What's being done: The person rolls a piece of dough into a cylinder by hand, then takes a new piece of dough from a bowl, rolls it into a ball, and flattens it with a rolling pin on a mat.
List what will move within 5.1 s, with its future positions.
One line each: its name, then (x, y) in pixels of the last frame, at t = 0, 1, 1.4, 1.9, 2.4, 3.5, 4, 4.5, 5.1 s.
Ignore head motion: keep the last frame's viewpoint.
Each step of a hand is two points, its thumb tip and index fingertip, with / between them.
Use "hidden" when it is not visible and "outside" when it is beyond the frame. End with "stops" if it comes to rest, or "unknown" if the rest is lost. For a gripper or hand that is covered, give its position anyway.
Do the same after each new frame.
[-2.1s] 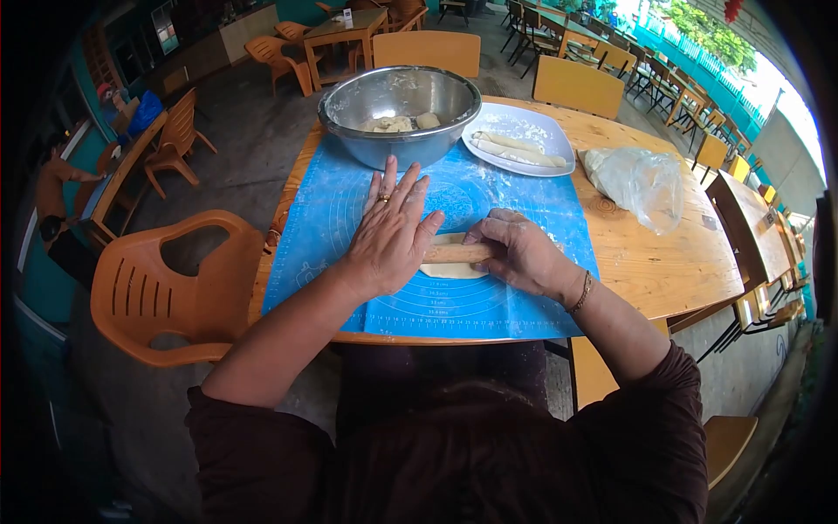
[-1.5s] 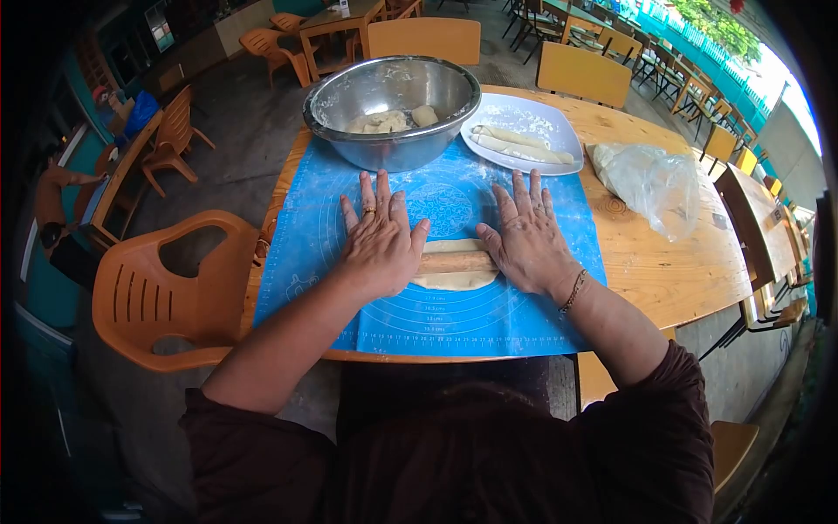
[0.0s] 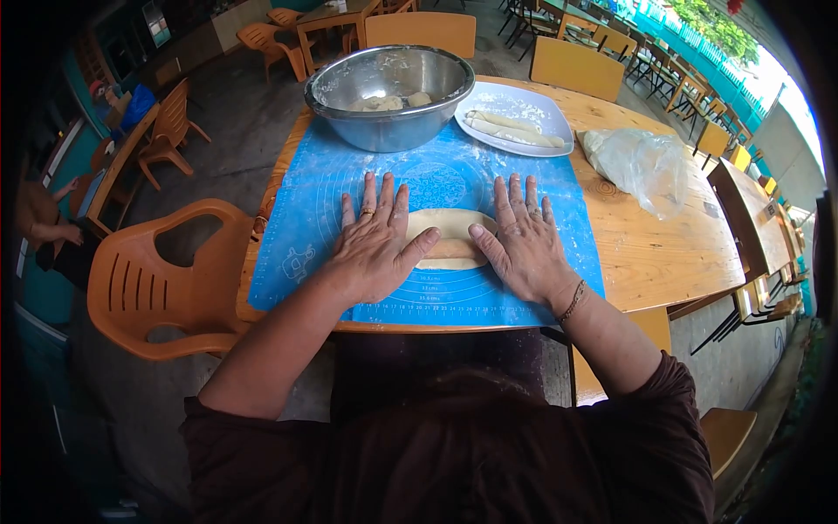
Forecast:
wooden rolling pin: (449, 249) (452, 298) (450, 236) (443, 236) (447, 210) (447, 205) (446, 188) (446, 176) (456, 229)
flattened piece of dough: (448, 238) (444, 255) (444, 255) (446, 247) (447, 243) (446, 240) (445, 234) (445, 234) (460, 243)
right hand: (472, 232)/(507, 179) (513, 314)/(511, 273) (518, 252)/(504, 226) (469, 230)/(485, 177) (477, 173)/(493, 127) (470, 163)/(495, 126) (477, 133)/(494, 106) (506, 171)/(496, 164) (476, 166)/(486, 157)

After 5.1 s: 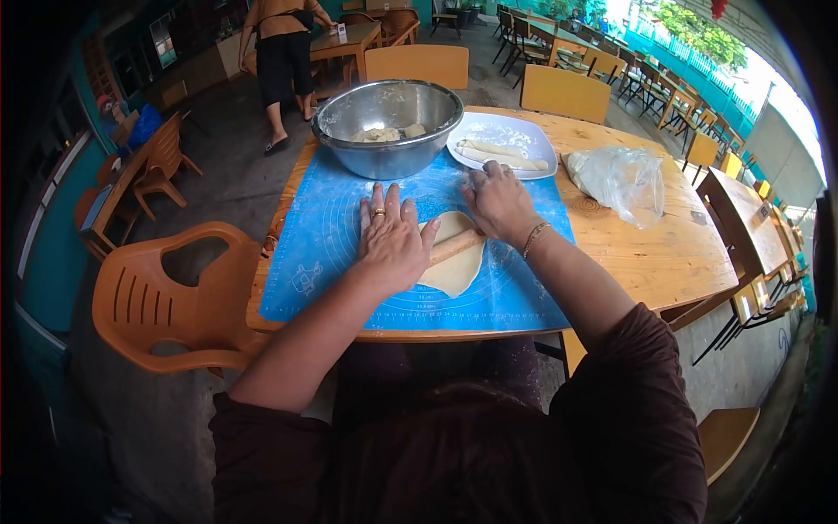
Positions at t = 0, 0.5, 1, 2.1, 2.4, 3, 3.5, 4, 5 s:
wooden rolling pin: (448, 248) (461, 269) (469, 293) (428, 265) (422, 247) (412, 231) (403, 220) (422, 226) (436, 246)
left hand: (435, 224)/(405, 200) (471, 278)/(428, 234) (480, 334)/(457, 280) (439, 298)/(409, 242) (415, 255)/(378, 213) (383, 215)/(359, 203) (371, 202)/(350, 192) (397, 246)/(386, 228) (430, 246)/(387, 202)
right hand: (465, 190)/(475, 182) (491, 235)/(498, 206) (514, 277)/(519, 244) (456, 235)/(472, 191) (441, 209)/(453, 175) (434, 190)/(441, 162) (442, 171)/(448, 153) (472, 212)/(465, 204) (468, 229)/(484, 193)

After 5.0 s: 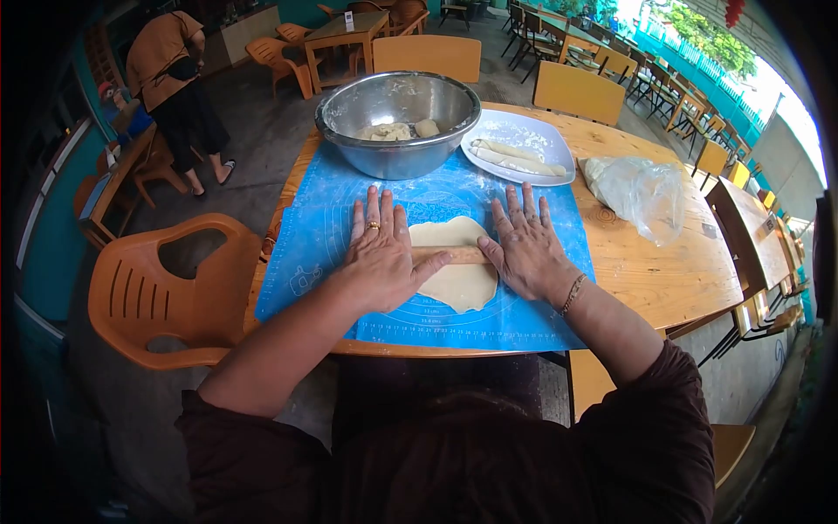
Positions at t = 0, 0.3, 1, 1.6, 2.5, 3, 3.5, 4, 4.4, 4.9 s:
wooden rolling pin: (448, 255) (448, 234) (443, 259) (451, 207) (437, 192) (435, 186) (425, 167) (440, 175) (439, 180) (461, 262)
flattened piece of dough: (454, 270) (449, 266) (446, 264) (447, 262) (447, 262) (447, 262) (447, 262) (442, 263) (434, 259) (451, 264)
clear plastic bag of flour: (636, 194) (636, 194) (636, 194) (629, 186) (619, 189) (641, 198) stops
left hand: (443, 257)/(396, 205) (422, 205)/(378, 183) (427, 263)/(389, 220) (405, 238)/(389, 226) (395, 227)/(379, 221) (391, 224)/(376, 223) (380, 218)/(368, 222) (394, 221)/(381, 225) (389, 224)/(377, 227) (424, 269)/(407, 260)
right hand: (483, 239)/(500, 200) (483, 203)/(490, 160) (489, 260)/(498, 215) (652, 186)/(647, 192) (602, 177)/(607, 176) (666, 194)/(659, 191) (470, 224)/(466, 228) (459, 277)/(481, 224) (426, 285)/(436, 234) (509, 224)/(522, 198)

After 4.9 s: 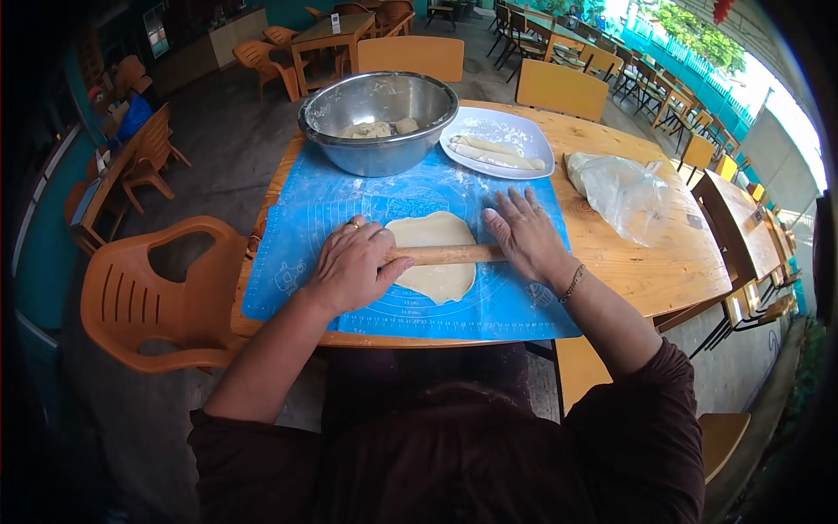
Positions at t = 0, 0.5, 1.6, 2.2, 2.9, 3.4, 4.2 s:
wooden rolling pin: (440, 254) (434, 229) (418, 277) (416, 296) (424, 267) (418, 239) (413, 216)
left hand: (403, 261)/(386, 253) (417, 217)/(389, 188) (385, 308)/(382, 268) (362, 301)/(379, 278) (383, 289)/(385, 254) (381, 227)/(358, 198) (358, 195)/(334, 178)
right hand: (487, 216)/(500, 191) (447, 202)/(475, 172) (445, 306)/(473, 249) (470, 337)/(470, 288) (477, 240)/(485, 230) (467, 192)/(464, 149) (475, 149)/(478, 118)

